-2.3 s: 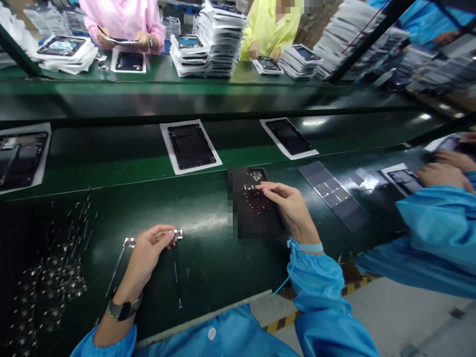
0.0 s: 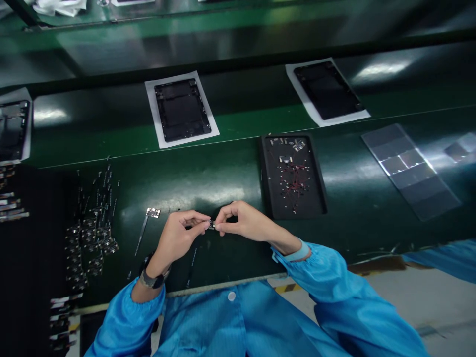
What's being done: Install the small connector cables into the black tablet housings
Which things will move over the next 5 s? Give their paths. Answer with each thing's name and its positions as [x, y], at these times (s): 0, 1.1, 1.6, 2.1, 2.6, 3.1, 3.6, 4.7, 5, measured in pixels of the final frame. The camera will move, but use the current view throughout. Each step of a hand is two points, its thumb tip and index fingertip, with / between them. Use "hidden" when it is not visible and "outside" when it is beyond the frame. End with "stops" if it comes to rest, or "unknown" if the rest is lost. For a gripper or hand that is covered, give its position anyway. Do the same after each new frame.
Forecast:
black tablet housing on white sheet: [182, 109] [182, 109] [139, 115] [134, 115] [203, 187] [205, 188] [204, 180] stops
black flex cable with connector board: [200, 241] [158, 226] [150, 228] [129, 202] [142, 188] [203, 205] [203, 194] [225, 198] [228, 200]
left hand: [210, 223]/[212, 221] [158, 200]/[158, 199] [146, 200]/[148, 198] [99, 203]/[101, 195] [128, 210]/[124, 203] [187, 208]/[181, 207] [203, 213]/[195, 211] [223, 215]/[216, 215] [224, 216]/[218, 216]
right hand: [214, 227]/[216, 232] [199, 132]/[202, 129] [179, 122]/[189, 121] [158, 114]/[164, 111] [234, 204]/[235, 207] [235, 200]/[229, 196] [224, 203]/[219, 206] [225, 218]/[229, 224] [226, 219]/[229, 226]

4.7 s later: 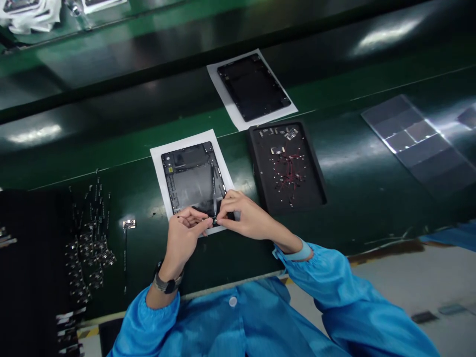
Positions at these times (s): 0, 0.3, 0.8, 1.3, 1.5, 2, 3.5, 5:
black tablet housing on white sheet: [193, 183] [193, 183] [193, 183] [193, 183] [193, 183] [193, 183] [165, 159] [10, 156]
black tablet housing on white sheet: [253, 87] [253, 87] [253, 87] [253, 87] [253, 87] [253, 87] [253, 87] [193, 135]
black flex cable with connector board: [214, 200] [219, 200] [219, 199] [220, 197] [221, 198] [11, 166] stops
left hand: [214, 219]/[207, 218] [215, 219]/[209, 219] [214, 219]/[208, 219] [216, 217]/[207, 218] [215, 217]/[208, 217] [197, 220]/[199, 222] [134, 117]/[136, 117] [198, 170]/[204, 169]
right hand: [217, 220]/[222, 226] [219, 221]/[221, 228] [217, 219]/[218, 225] [215, 217]/[218, 223] [216, 219]/[218, 224] [218, 209]/[212, 213] [227, 197]/[220, 200] [261, 179]/[252, 181]

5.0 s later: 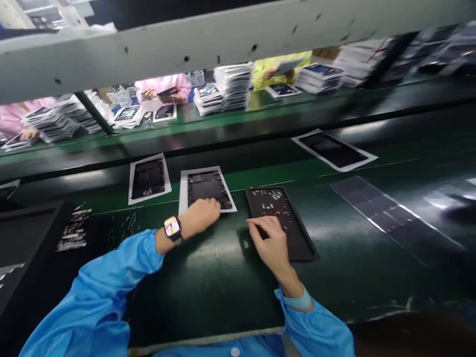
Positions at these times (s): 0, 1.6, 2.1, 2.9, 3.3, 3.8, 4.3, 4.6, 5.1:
black tablet housing on white sheet: [207, 190] [212, 242] stops
black flex cable with connector board: hidden [148, 264] [193, 237] [209, 247] [219, 248] [221, 248] [221, 244] [219, 244] [223, 244]
left hand: [208, 213]/[213, 213] [137, 262]/[138, 247] [183, 246]/[178, 244] [210, 258]/[202, 256] [225, 268]/[226, 269] [225, 266]/[229, 271] [219, 263]/[216, 250] [222, 264]/[217, 251] [223, 265]/[221, 255]
right hand: [250, 223]/[244, 224] [231, 250]/[231, 253] [229, 264]/[225, 265] [229, 266]/[229, 272] [228, 264]/[226, 270] [228, 267]/[226, 271] [225, 270]/[227, 277] [225, 268]/[227, 274] [228, 270]/[230, 278]

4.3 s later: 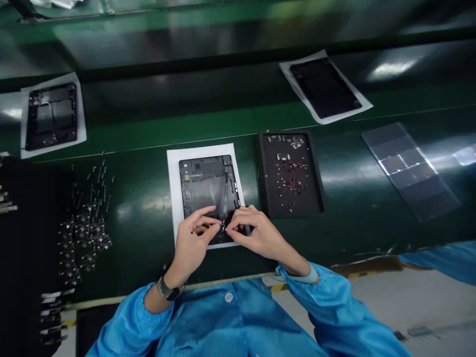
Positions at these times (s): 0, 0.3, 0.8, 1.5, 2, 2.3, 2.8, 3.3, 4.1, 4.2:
black tablet housing on white sheet: [210, 197] [210, 197] [210, 197] [210, 197] [210, 197] [210, 197] [211, 200] [208, 195] [154, 97] [154, 97]
black flex cable with connector board: [225, 204] [223, 203] [229, 203] [229, 206] [230, 206] [230, 206] [217, 212] [217, 212] hidden hidden
left hand: [221, 223]/[216, 208] [223, 223]/[218, 208] [225, 225]/[222, 213] [226, 228]/[221, 220] [226, 232]/[221, 225] [224, 230]/[222, 223] [191, 162]/[188, 148] [192, 145]/[191, 149] [208, 68]/[204, 78] [219, 75]/[212, 83]
right hand: [227, 228]/[228, 235] [227, 226]/[228, 233] [229, 228]/[232, 236] [226, 230]/[230, 236] [227, 232]/[231, 238] [226, 232]/[228, 235] [240, 226]/[240, 229] [246, 220]/[246, 225] [278, 187]/[267, 188] [278, 187]/[267, 188]

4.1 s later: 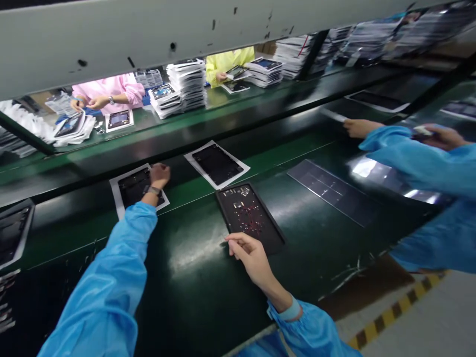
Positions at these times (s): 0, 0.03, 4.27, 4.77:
black flex cable with connector board: hidden hidden [91, 285] [113, 273]
left hand: [171, 166]/[170, 170] [178, 167]/[176, 171] [98, 289]/[97, 290] [119, 297]/[117, 299]

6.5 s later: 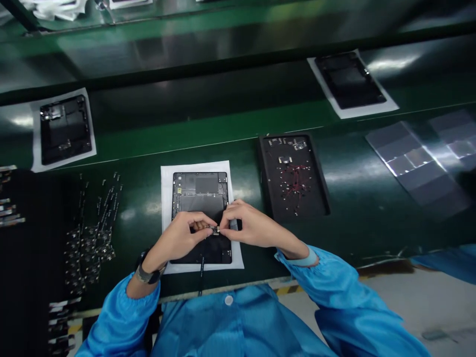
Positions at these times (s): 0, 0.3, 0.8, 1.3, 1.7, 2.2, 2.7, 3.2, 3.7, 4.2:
black flex cable with connector board: [207, 248] [207, 247] [206, 247] [207, 246] [206, 246] [207, 248] [171, 203] [193, 205] [193, 206] [210, 217]
left hand: [213, 229]/[218, 229] [214, 228]/[218, 228] [212, 226]/[218, 226] [211, 225]/[218, 225] [212, 226]/[218, 226] [213, 227]/[219, 229] [156, 199]/[151, 191] [180, 205]/[175, 198] [184, 206]/[179, 199] [203, 220]/[201, 209]
right hand: [221, 231]/[222, 236] [220, 230]/[221, 236] [221, 229]/[222, 235] [221, 228]/[222, 234] [217, 230]/[218, 233] [216, 232]/[217, 235] [224, 245]/[229, 246] [218, 247]/[219, 248] [207, 237]/[209, 242] [213, 241]/[211, 246]

